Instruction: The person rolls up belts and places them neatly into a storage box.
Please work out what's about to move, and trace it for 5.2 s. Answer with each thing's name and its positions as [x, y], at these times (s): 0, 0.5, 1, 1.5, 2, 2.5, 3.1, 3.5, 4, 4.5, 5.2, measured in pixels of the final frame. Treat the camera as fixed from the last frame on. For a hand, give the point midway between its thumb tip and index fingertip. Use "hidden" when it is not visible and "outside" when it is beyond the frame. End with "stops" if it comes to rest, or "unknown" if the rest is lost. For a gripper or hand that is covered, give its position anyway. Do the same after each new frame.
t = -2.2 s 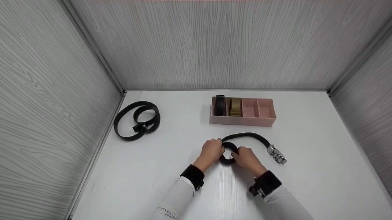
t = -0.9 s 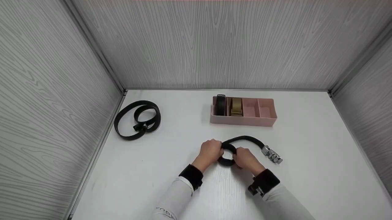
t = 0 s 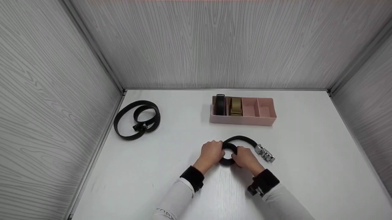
black belt with large silver buckle: [235, 147] [235, 147] [233, 148] [233, 150] [232, 152] [232, 154] [229, 158] [230, 160] [228, 148] [231, 138] [232, 144]
left hand: [218, 147] [217, 145] [218, 145] [218, 145] [218, 148] [220, 148] [220, 150] [221, 149] [223, 135] [225, 124] [227, 130]
right hand: [231, 152] [231, 152] [231, 148] [231, 152] [233, 154] [234, 153] [234, 145] [235, 148] [235, 141] [230, 131] [232, 134]

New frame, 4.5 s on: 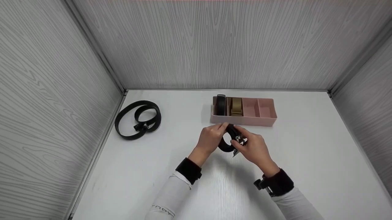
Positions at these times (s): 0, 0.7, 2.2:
black belt with large silver buckle: [231, 138] [233, 144] [255, 99]
left hand: [225, 124] [227, 130] [212, 119]
right hand: [230, 131] [232, 134] [257, 92]

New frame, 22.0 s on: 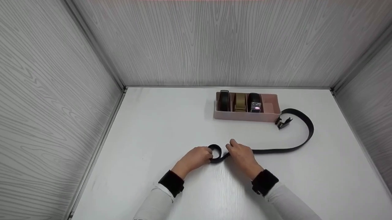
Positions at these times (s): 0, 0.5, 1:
right hand: [228, 146] [221, 152] [221, 152]

